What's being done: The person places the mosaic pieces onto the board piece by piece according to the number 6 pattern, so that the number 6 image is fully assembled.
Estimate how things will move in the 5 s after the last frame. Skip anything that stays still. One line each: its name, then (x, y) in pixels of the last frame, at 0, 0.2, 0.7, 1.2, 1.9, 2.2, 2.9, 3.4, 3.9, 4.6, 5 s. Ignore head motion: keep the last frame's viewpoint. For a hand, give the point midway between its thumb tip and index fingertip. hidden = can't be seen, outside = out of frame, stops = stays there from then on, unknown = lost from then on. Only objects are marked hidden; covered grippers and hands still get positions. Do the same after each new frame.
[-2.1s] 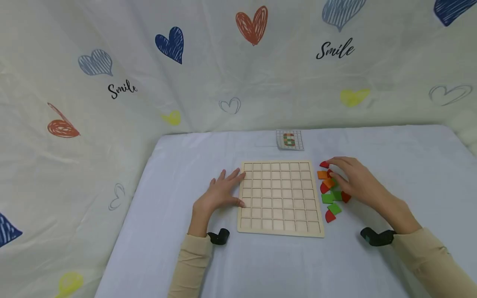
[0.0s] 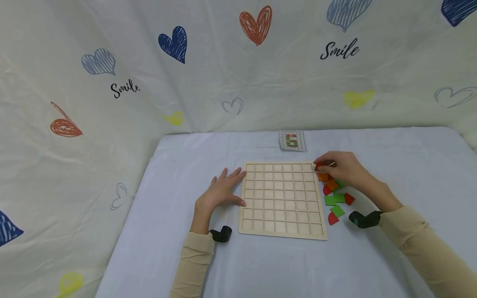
red quarter-circle mosaic piece: (318, 167) (310, 170) (293, 175) (287, 175) stops
right hand: (323, 167) (316, 168) (299, 172) (292, 173) (292, 174) (295, 174) (312, 174) (328, 175) (335, 175) (327, 179) (326, 177)

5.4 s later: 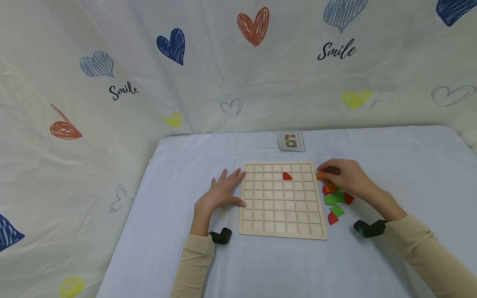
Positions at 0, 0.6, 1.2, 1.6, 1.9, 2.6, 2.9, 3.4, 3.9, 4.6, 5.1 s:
orange square mosaic piece: (321, 175) (310, 172) (295, 175) (284, 174) (279, 175) stops
right hand: (326, 174) (318, 172) (303, 175) (292, 176) (286, 176) (286, 177) (292, 176) (312, 178) (328, 177) stops

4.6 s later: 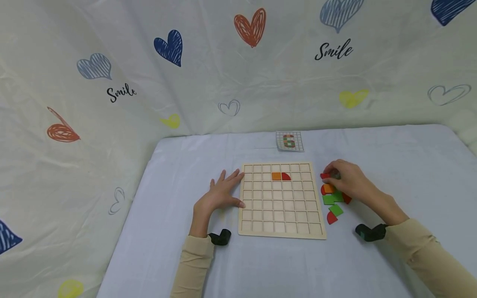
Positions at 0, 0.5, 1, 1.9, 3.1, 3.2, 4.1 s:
red quarter-circle mosaic piece: (325, 175) (324, 174) (323, 171) (299, 173) (268, 176) stops
right hand: (330, 178) (328, 177) (328, 173) (305, 171) (275, 174) (273, 174) (271, 176)

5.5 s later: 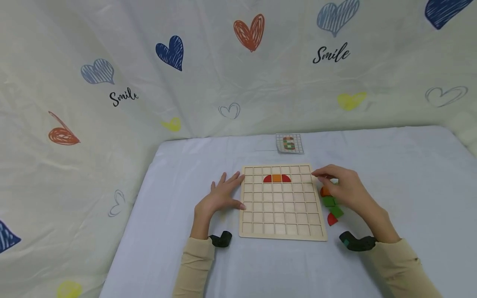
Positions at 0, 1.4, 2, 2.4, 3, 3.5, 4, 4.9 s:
green square mosaic piece: hidden (341, 186) (343, 185) (345, 186) (339, 178) (331, 180) (317, 181) (288, 183)
right hand: (323, 179) (347, 187) (347, 184) (350, 181) (346, 178) (338, 181) (325, 183) (295, 184)

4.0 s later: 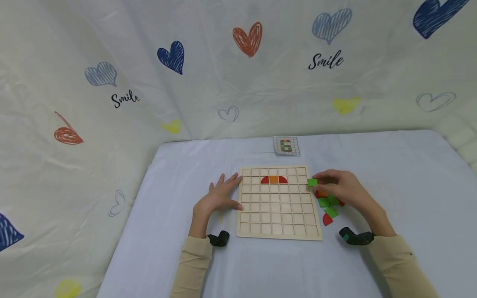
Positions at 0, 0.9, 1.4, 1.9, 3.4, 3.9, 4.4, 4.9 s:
green square mosaic piece: (312, 182) (284, 184) (272, 185) (264, 188) stops
right hand: (320, 183) (292, 185) (279, 186) (271, 189) (279, 191) (300, 192) (316, 193) (329, 194)

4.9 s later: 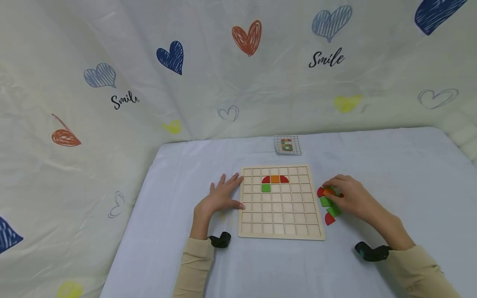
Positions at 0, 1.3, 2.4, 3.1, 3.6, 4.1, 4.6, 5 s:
orange square mosaic piece: (328, 191) (329, 190) (301, 187) (285, 191) (272, 196) (268, 196) stops
right hand: (331, 194) (332, 192) (308, 187) (293, 193) (279, 198) (275, 199) (274, 198) (285, 197)

